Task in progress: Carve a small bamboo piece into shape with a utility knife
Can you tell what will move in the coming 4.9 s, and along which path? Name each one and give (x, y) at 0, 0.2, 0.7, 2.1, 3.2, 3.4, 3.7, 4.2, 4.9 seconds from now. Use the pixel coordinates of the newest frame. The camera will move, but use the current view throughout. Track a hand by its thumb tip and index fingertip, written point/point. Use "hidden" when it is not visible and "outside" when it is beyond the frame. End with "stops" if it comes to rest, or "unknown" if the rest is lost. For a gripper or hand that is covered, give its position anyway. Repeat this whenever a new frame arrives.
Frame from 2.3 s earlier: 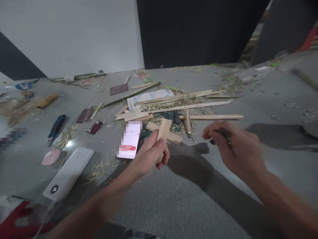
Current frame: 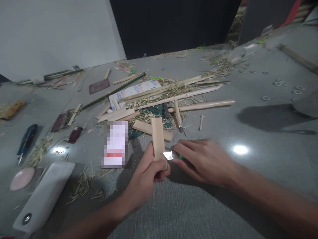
short flat bamboo piece: (158, 140) (162, 138) (164, 135) (181, 148) (184, 149) (167, 138) (168, 139) (187, 156) (171, 142)
green-handled utility knife: (179, 157) (180, 156) (183, 154) (253, 91) (256, 97) (204, 135) (184, 155) (187, 154) (192, 153)
left hand: (166, 159)/(166, 154) (171, 158)/(171, 157) (169, 155)/(165, 168) (175, 167)/(174, 180) (177, 170)/(172, 187) (169, 157)/(169, 168) (170, 158)/(168, 173) (177, 173)/(172, 191) (171, 162)/(169, 180)
right hand: (175, 159)/(180, 158) (176, 159)/(180, 158) (176, 157)/(182, 154) (228, 98)/(231, 104) (235, 100)/(237, 108) (198, 134)/(200, 136) (179, 159)/(185, 156) unknown

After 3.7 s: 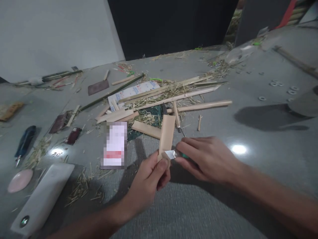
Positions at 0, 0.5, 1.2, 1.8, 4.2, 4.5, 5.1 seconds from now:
short flat bamboo piece: (166, 139) (185, 157) (169, 143) (187, 151) hidden hidden hidden
green-handled utility knife: (182, 155) (186, 154) (190, 153) (220, 128) hidden hidden hidden
left hand: (169, 158)/(167, 174) (175, 173)/(171, 192) (170, 163)/(168, 180) (182, 171)/(174, 190) (115, 139)/(114, 122) (116, 141)/(114, 122) (117, 144)/(114, 121)

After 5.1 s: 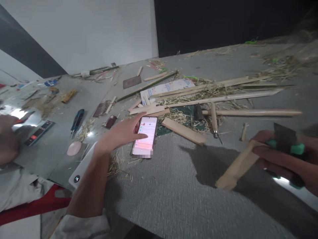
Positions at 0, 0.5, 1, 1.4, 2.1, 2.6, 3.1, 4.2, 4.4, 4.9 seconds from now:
short flat bamboo piece: hidden (238, 168) (216, 153) (199, 138) (198, 132) (202, 132) (202, 136) stops
green-handled utility knife: hidden (281, 153) (258, 148) (228, 149) (217, 152) (217, 154) (216, 157) (219, 161) stops
left hand: (147, 136)/(146, 114) (148, 124)/(145, 111) (216, 165)/(209, 175) (204, 152)/(201, 159) (205, 151)/(203, 158) (206, 153)/(204, 161) (205, 156)/(204, 164) (201, 160)/(201, 166) stops

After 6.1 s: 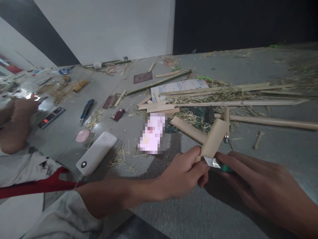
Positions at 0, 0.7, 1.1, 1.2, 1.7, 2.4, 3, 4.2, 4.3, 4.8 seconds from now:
short flat bamboo piece: (213, 141) (223, 157) (213, 142) (213, 143) (212, 145) (211, 142) (197, 155) (213, 162) stops
green-handled utility knife: (225, 167) (307, 139) (228, 168) (231, 167) (253, 156) (265, 157) (262, 158) (236, 173) (236, 173) (228, 173)
left hand: (210, 164)/(210, 169) (219, 172)/(213, 183) (213, 161)/(210, 172) (214, 163)/(211, 173) (213, 160)/(212, 168) (207, 155)/(205, 164) (192, 142)/(184, 154) (209, 163)/(211, 167) (211, 164)/(211, 168) (210, 163)/(215, 167)
right hand: (227, 171)/(215, 159) (285, 141)/(278, 126) (228, 174)/(218, 162) (233, 170)/(222, 157) (248, 160)/(238, 145) (255, 159)/(245, 145) (252, 160)/(243, 146) (237, 177)/(231, 176) (239, 175)/(229, 172) (226, 171)/(225, 173)

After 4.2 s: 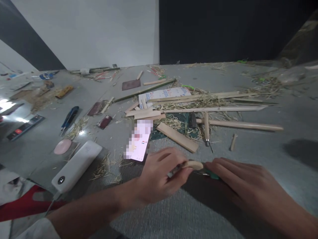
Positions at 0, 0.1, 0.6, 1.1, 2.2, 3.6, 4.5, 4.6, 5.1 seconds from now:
green-handled utility knife: (213, 175) (212, 175) (208, 175) (209, 172) (207, 173) stops
left hand: (188, 168)/(189, 172) (189, 168)/(189, 172) (189, 167)/(193, 171) (187, 163)/(188, 167) (185, 162)/(186, 166) (189, 165)/(183, 170) stops
right hand: (213, 178)/(209, 178) (215, 177)/(207, 175) (206, 174)/(205, 176) (207, 170)/(203, 170) (206, 172)/(203, 173) (212, 173)/(204, 175) (208, 173)/(202, 173) (205, 174)/(203, 176) (207, 173)/(202, 173)

